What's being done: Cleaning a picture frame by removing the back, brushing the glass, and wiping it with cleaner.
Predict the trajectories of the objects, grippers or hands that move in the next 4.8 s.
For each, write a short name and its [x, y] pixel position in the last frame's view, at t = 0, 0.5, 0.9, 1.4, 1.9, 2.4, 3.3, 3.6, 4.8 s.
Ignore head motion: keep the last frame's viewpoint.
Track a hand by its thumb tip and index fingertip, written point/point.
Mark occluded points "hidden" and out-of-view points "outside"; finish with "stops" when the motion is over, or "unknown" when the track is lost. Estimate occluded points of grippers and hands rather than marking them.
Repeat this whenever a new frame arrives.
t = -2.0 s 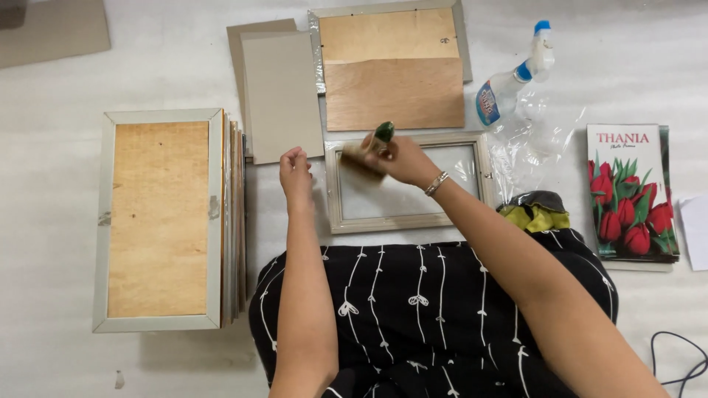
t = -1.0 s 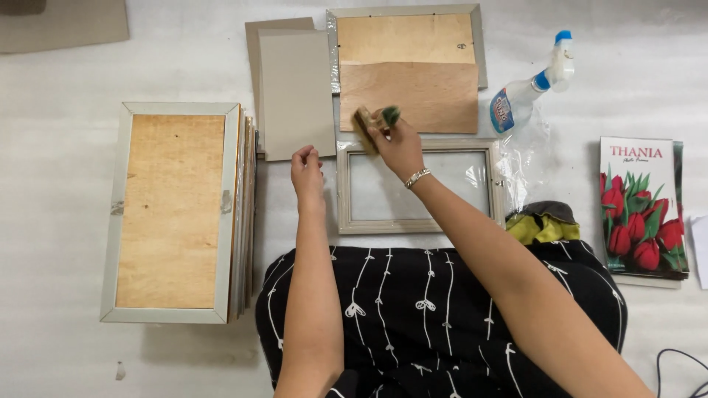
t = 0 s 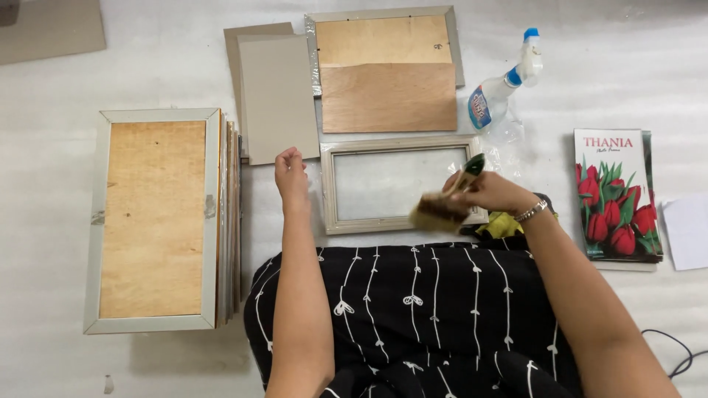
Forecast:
wide paintbrush with green-tipped handle: [449, 199] [429, 164] [417, 126] [370, 136] [359, 156] [397, 174] [464, 158] [475, 159] [390, 164]
right hand: [450, 200]/[446, 192] [428, 167]/[427, 150] [415, 135]/[413, 122] [367, 142]/[367, 126] [355, 156]/[357, 147] [398, 172]/[393, 162] [472, 162]/[468, 150] [471, 158]/[481, 155] [385, 167]/[391, 156]

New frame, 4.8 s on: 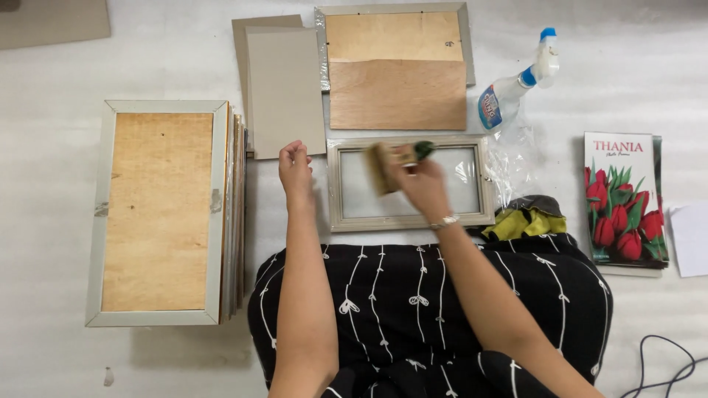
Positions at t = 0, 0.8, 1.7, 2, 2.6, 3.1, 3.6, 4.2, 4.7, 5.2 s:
wide paintbrush with green-tipped handle: [395, 160] [364, 187] [352, 196] [369, 186] [361, 202] [360, 145] [402, 151] [536, 149] [536, 142] [536, 142]
glass cleaner spray bottle: [512, 90] [512, 90] [512, 90] [512, 90] [512, 90] [512, 90] [512, 90] [512, 90] [511, 86] [533, 163]
right hand: [390, 164]/[396, 153] [358, 192]/[363, 178] [345, 215]/[345, 194] [366, 195]/[369, 188] [365, 194]/[368, 194] [362, 145]/[367, 139] [405, 165]/[399, 156] [528, 173]/[516, 160] [511, 77]/[526, 68] [515, 128]/[516, 123]

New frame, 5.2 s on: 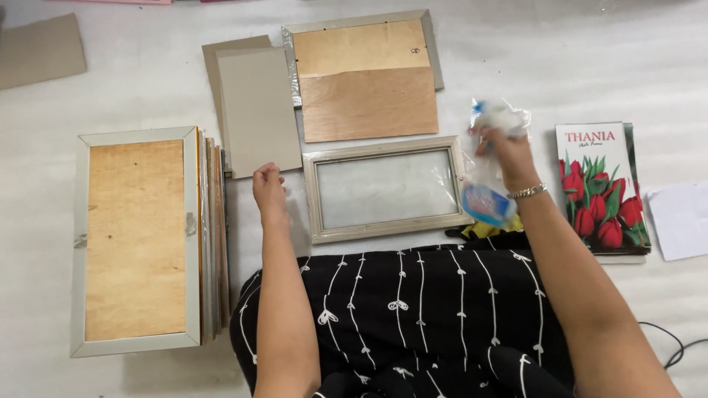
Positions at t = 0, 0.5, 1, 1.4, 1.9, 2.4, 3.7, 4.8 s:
glass cleaner spray bottle: [492, 166] [479, 207] [448, 208] [506, 200] [481, 81] [482, 67] stops
yellow and grey cloth: [485, 230] [485, 230] [485, 230] [485, 230] [485, 230] [485, 230] [594, 187] [416, 202]
left hand: [277, 170]/[275, 165] [278, 169]/[276, 164] [278, 169]/[276, 164] [279, 168]/[277, 163] [278, 168]/[280, 162] [283, 168]/[280, 163] [304, 194]/[306, 187] [420, 238]/[393, 181]
right hand: [483, 131]/[484, 125] [437, 190]/[454, 192] [410, 191]/[420, 190] [472, 169]/[484, 176] [492, 74]/[513, 54] [482, 195]/[484, 192] [607, 140]/[607, 140] [435, 187]/[444, 180]

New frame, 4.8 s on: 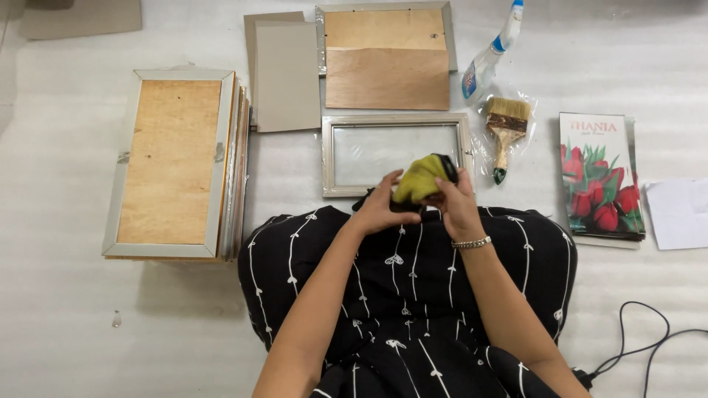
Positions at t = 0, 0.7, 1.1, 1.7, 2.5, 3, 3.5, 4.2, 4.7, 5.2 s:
yellow and grey cloth: [420, 184] [431, 166] [427, 190] [392, 218] [393, 181] [399, 185] [380, 171] [393, 174] [361, 182] [442, 175]
left hand: [422, 219]/[402, 171] [401, 199]/[391, 168] [388, 195]/[401, 185] [394, 194]/[394, 202] [393, 189]/[394, 170] [392, 177]/[389, 172] [374, 168]/[372, 174] [349, 161]/[347, 158] [332, 164]/[331, 160] [335, 164]/[334, 161]
right hand: [439, 177]/[448, 172] [465, 162]/[446, 152] [490, 155]/[495, 157] [401, 205]/[389, 176] [427, 182]/[408, 175] [423, 184]/[417, 187] [369, 212]/[385, 175] [400, 193]/[398, 186] [374, 190]/[372, 192] [462, 184]/[459, 182]

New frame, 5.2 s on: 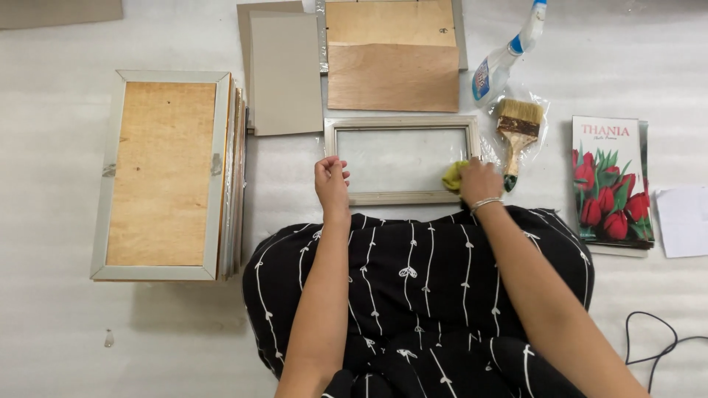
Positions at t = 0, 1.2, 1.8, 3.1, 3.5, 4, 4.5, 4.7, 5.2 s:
yellow and grey cloth: [457, 178] [412, 151] [342, 142] [343, 148] [429, 156] [405, 153] [360, 166] [407, 169] [414, 167]
right hand: [469, 179]/[465, 176] [420, 163]/[411, 148] [349, 153]/[341, 136] [346, 171]/[340, 145] [432, 167]/[429, 151] [406, 162]/[405, 147] [371, 171]/[360, 169] [418, 175]/[406, 170] [423, 173]/[411, 164]

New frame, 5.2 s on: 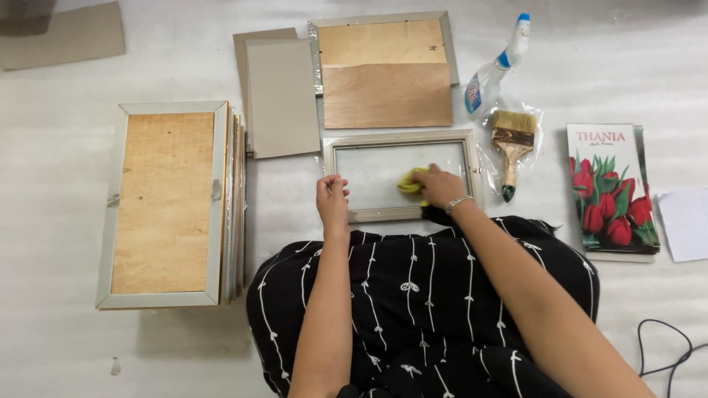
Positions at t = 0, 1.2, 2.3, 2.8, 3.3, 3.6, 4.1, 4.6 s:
yellow and grey cloth: [416, 184] [416, 192] [464, 195] [348, 182] [439, 164] [438, 165] [343, 166] [388, 163]
right hand: [425, 188]/[412, 180] [425, 194]/[412, 189] [471, 186]/[467, 192] [356, 187]/[344, 182] [446, 175]/[438, 162] [438, 177]/[436, 162] [346, 180]/[341, 161] [391, 172]/[385, 151]

